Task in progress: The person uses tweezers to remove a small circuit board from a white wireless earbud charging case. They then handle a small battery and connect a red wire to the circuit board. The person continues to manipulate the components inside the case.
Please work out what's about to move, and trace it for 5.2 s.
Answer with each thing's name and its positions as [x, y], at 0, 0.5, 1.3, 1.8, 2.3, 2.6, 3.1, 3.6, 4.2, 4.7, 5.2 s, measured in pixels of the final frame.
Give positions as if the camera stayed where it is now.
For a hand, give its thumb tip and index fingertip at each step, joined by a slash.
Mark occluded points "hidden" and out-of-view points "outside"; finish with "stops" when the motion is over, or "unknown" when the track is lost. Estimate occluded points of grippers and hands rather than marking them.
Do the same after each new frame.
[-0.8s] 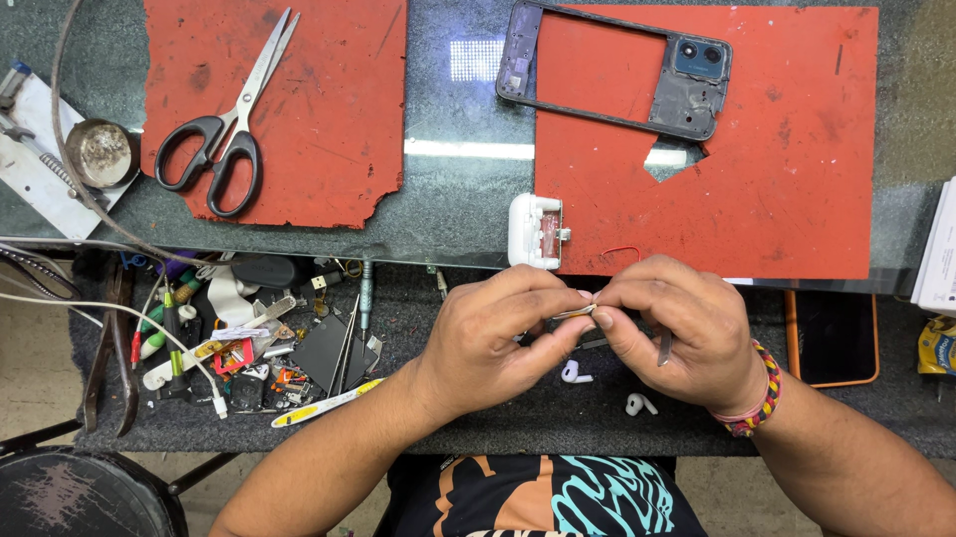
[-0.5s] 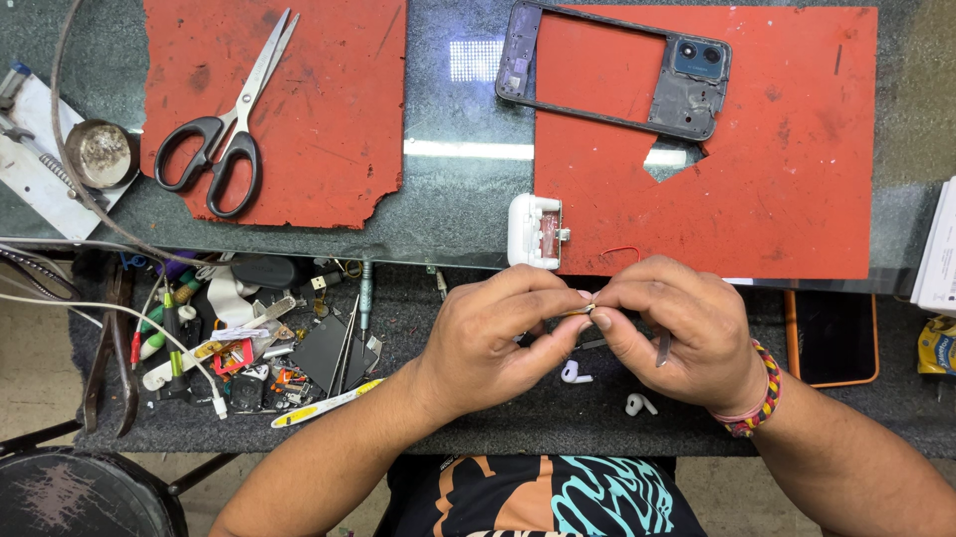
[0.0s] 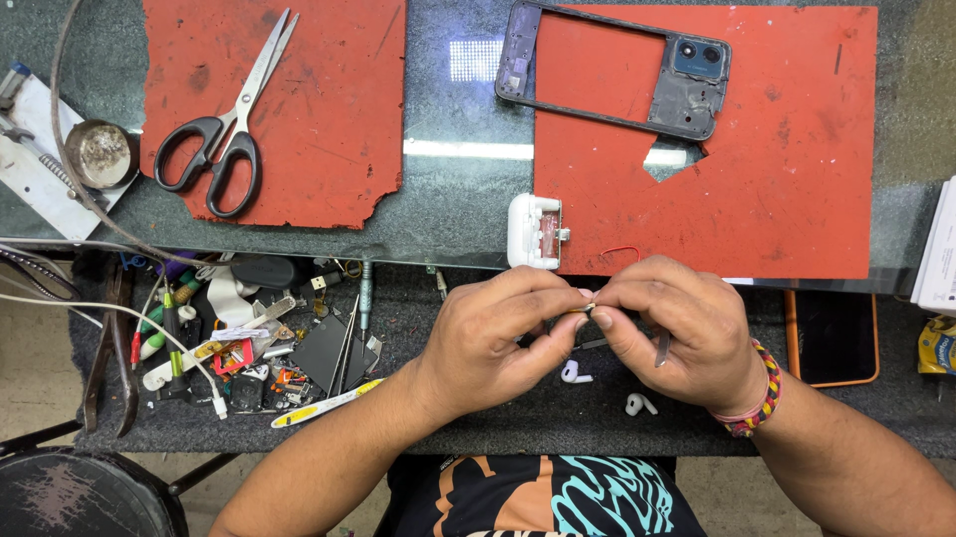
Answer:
metal tweezers: [662, 342] [676, 341] [686, 360] [702, 345] [666, 350] [660, 355] [648, 356] stops
left hand: [579, 324]/[582, 301] [575, 320]/[579, 275] [577, 327]/[578, 285] [581, 338]/[583, 302] [580, 347]/[572, 307] [581, 342]/[580, 308] [578, 339]/[582, 311] [577, 335]/[581, 308] [579, 336]/[581, 312] stops
right hand: [598, 312]/[605, 300] [619, 301]/[611, 290] [607, 318]/[622, 307] [630, 302]/[649, 298] [599, 331]/[602, 314] [599, 330]/[599, 314] [595, 325]/[598, 310] [597, 323]/[599, 307] stops

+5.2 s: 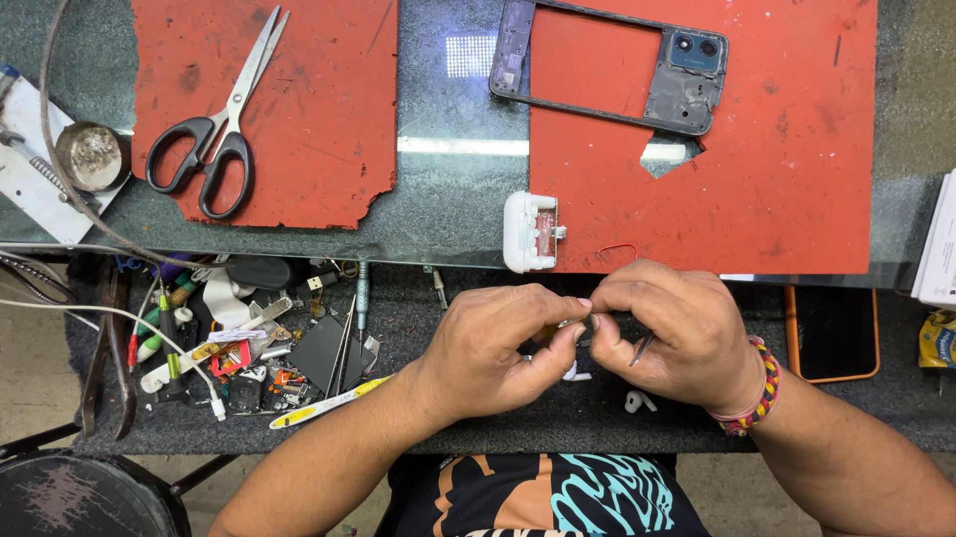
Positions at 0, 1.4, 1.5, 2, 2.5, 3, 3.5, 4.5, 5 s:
small battery with yellow tape and wire: [566, 324] [565, 319] [565, 321] [568, 321] [570, 324] [571, 309] [572, 308] [573, 321] [570, 299]
left hand: [577, 334]/[581, 309] [577, 331]/[580, 306] [578, 333]/[579, 308] [581, 332]/[584, 310] [581, 335]/[587, 311] [576, 326]/[577, 290] [574, 319]/[572, 296] [569, 329]/[578, 311] [567, 312]/[568, 280]

